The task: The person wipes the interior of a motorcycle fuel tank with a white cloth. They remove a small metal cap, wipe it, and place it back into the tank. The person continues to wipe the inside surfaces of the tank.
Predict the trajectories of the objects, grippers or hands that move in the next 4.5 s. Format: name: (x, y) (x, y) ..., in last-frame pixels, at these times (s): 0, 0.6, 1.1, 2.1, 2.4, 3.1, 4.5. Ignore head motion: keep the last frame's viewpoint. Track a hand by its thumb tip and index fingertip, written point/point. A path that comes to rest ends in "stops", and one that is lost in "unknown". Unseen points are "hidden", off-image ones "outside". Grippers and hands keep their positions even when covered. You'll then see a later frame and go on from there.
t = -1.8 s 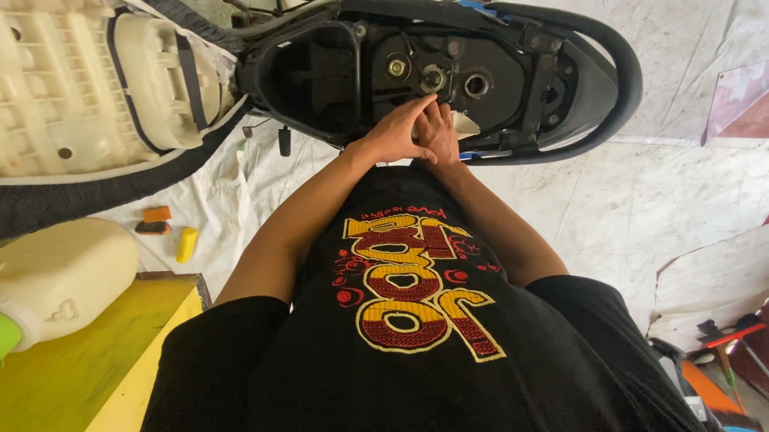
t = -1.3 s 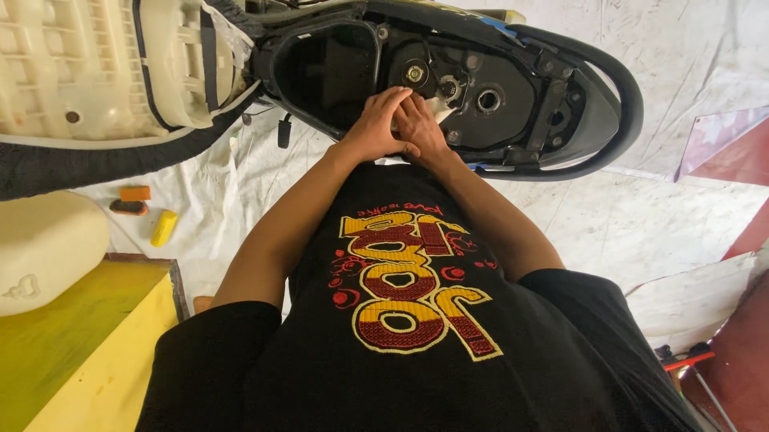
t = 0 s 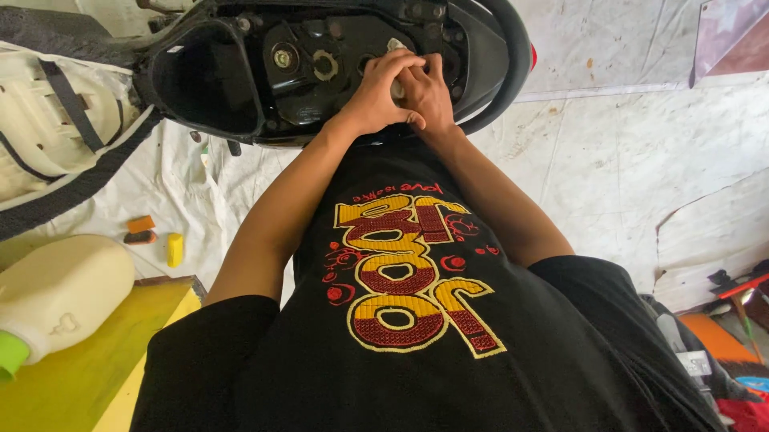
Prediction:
white cloth: (396, 79) (400, 92) (410, 82) (383, 74) (381, 47) (351, 18) outside
round metal fuel cap: (282, 58) (282, 58) (282, 58) (282, 58) (282, 58) hidden (330, 8)
left hand: (422, 128)/(420, 60) (420, 134)/(416, 68) (435, 116)/(424, 45) (413, 94)/(387, 40) (417, 75)/(392, 12) (346, 20)/outside (357, 37)/(355, 9)
right hand: (397, 94)/(392, 67) (396, 103)/(390, 80) (406, 89)/(397, 62) (385, 73)/(374, 62) (380, 48)/(376, 37) (355, 13)/outside (353, 8)/outside

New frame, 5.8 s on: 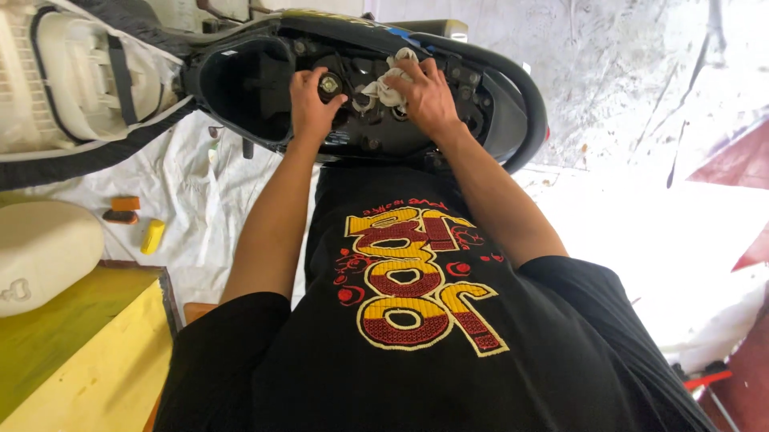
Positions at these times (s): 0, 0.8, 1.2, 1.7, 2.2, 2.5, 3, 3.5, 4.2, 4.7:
white cloth: (393, 84) (404, 78) (358, 112) (382, 109) (318, 118) (392, 127) (402, 112) (400, 132) (412, 107) (381, 127)
round metal fuel cap: (328, 85) (320, 68) (320, 68) (320, 68) (320, 68) (320, 68) (330, 74) (359, 74) (338, 89) (320, 68)
left hand: (345, 99)/(325, 71) (328, 107)/(320, 66) (298, 109)/(303, 98) (304, 111)/(306, 96) (303, 106)/(306, 98) (318, 94)/(309, 70) (337, 85)/(329, 68) (332, 61)/(365, 57) (318, 71)/(345, 79) (302, 50)/(327, 59)
right hand: (405, 92)/(386, 80) (408, 86)/(420, 57) (354, 134)/(366, 110) (388, 109)/(399, 86) (329, 127)/(312, 103) (405, 130)/(396, 114) (419, 101)/(414, 81) (411, 120)/(396, 103) (417, 88)/(399, 70) (393, 147)/(377, 135)

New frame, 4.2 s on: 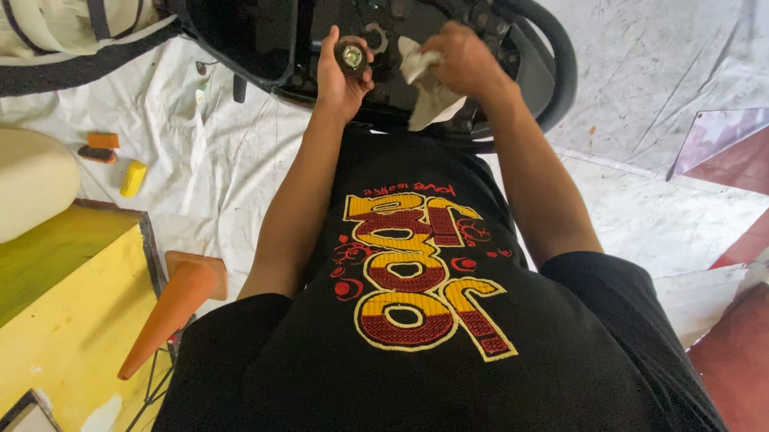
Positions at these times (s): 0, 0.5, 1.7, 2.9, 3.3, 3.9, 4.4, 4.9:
white cloth: (427, 86) (391, 103) (375, 96) (350, 89) (340, 80) (441, 93) (390, 109) (381, 70)
round metal fuel cap: (352, 55) (336, 29) (325, 20) (313, 13) (292, 20) (319, 36) (332, 33) (340, 24)
left hand: (332, 32)/(361, 46) (318, 6)/(343, 20) (326, 8)/(341, 5) (332, 5)/(332, 5) outside/(322, 34) (316, 12)/(344, 34) (360, 44)/(356, 24) (364, 36)/(358, 19)
right hand: (435, 67)/(419, 45) (401, 126)/(386, 112) (379, 94)/(370, 83) (369, 98)/(358, 77) (359, 99)/(346, 72) (453, 97)/(457, 81) (401, 116)/(396, 103) (396, 84)/(391, 61)

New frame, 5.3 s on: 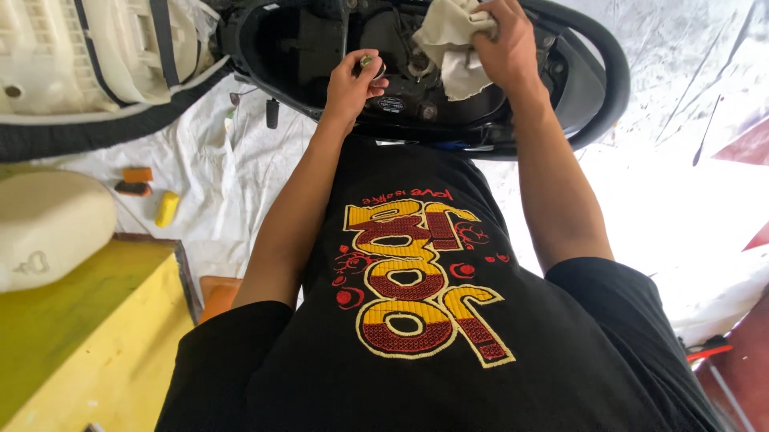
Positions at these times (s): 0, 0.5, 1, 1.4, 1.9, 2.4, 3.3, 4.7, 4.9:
white cloth: (454, 48) (403, 108) (396, 93) (409, 53) (409, 51) (407, 80) (416, 42) (417, 82) (447, 120)
round metal fuel cap: (369, 66) (374, 63) (364, 51) (370, 45) (377, 47) (374, 50) (389, 47) (387, 52) (388, 56)
left hand: (379, 58)/(378, 53) (383, 59)/(384, 53) (377, 68)/(369, 27) (375, 55)/(370, 21) (380, 62)/(377, 23) (383, 65)/(376, 25) (399, 57)/(394, 31) (388, 56)/(386, 27) (389, 57)/(390, 31)
right hand: (477, 34)/(477, 10) (410, 119)/(407, 100) (415, 99)/(407, 86) (415, 88)/(413, 64) (422, 79)/(413, 58) (412, 67)/(404, 47) (431, 57)/(417, 34) (444, 101)/(426, 84) (466, 117)/(448, 111)

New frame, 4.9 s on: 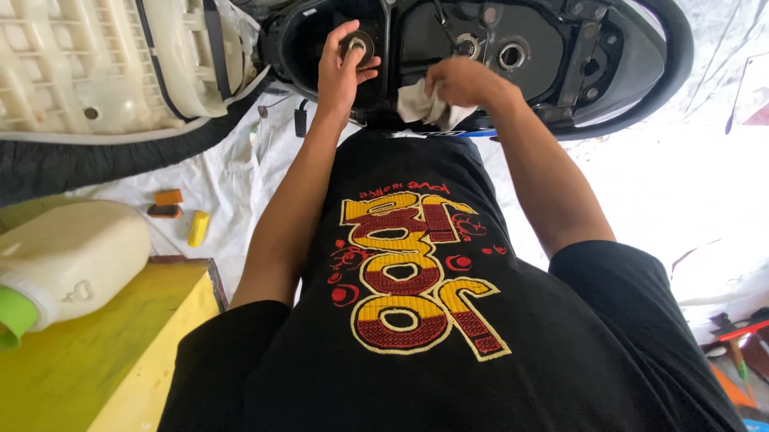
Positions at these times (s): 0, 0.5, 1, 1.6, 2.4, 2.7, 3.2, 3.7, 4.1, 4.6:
white cloth: (428, 106) (414, 101) (432, 84) (394, 47) (412, 22) (405, 42) (387, 32) (379, 29) (411, 76) (429, 61)
round metal fuel cap: (357, 48) (357, 51) (363, 47) (358, 39) (363, 25) (351, 24) (345, 35) (335, 37) (347, 35) (352, 31)
left hand: (357, 49)/(356, 22) (354, 45)/(363, 37) (370, 42)/(371, 28) (369, 38)/(364, 21) (372, 24)/(364, 6) (363, 23)/(351, 5) (362, 28)/(343, 25) (345, 23)/(348, 28) (348, 30)/(355, 23) (352, 30)/(355, 17)
right hand: (447, 100)/(428, 97) (443, 101)/(431, 97) (453, 95)/(444, 82) (423, 44)/(402, 26) outside (417, 54)/(406, 40) (404, 54)/(395, 28) (407, 57)/(384, 14) (428, 62)/(415, 46) (457, 49)/(461, 29)

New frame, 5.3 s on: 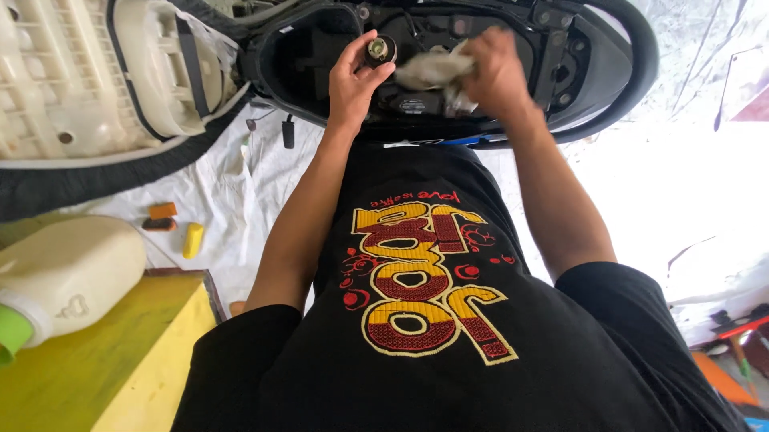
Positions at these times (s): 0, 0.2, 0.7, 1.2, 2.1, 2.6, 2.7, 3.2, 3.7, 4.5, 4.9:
white cloth: (437, 74) (455, 44) (442, 84) (434, 97) (467, 32) (438, 40) (433, 38) (424, 28) (426, 22) (417, 70) (474, 5)
round metal fuel cap: (380, 50) (385, 49) (406, 40) (398, 44) (419, 21) (402, 28) (400, 28) (397, 24) (386, 21) (380, 25) (376, 30)
left hand: (392, 65)/(376, 32) (398, 64)/(383, 33) (419, 57)/(400, 7) (398, 49)/(389, 21) (425, 33)/(411, 1) (415, 38)/(397, 7) (411, 36)/(397, 5) (405, 43)/outside (398, 20)/outside (356, 4)/(390, 2) (392, 27)/(392, 15)
right hand: (464, 74)/(463, 54) (483, 62)/(484, 26) (467, 80)/(463, 54) (464, 84)/(442, 81) (491, 47)/(488, 27) (449, 54)/(439, 31) (444, 62)/(429, 39) (444, 48)/(422, 27) (452, 36)/(432, 7) (431, 88)/(410, 74) (487, 32)/outside

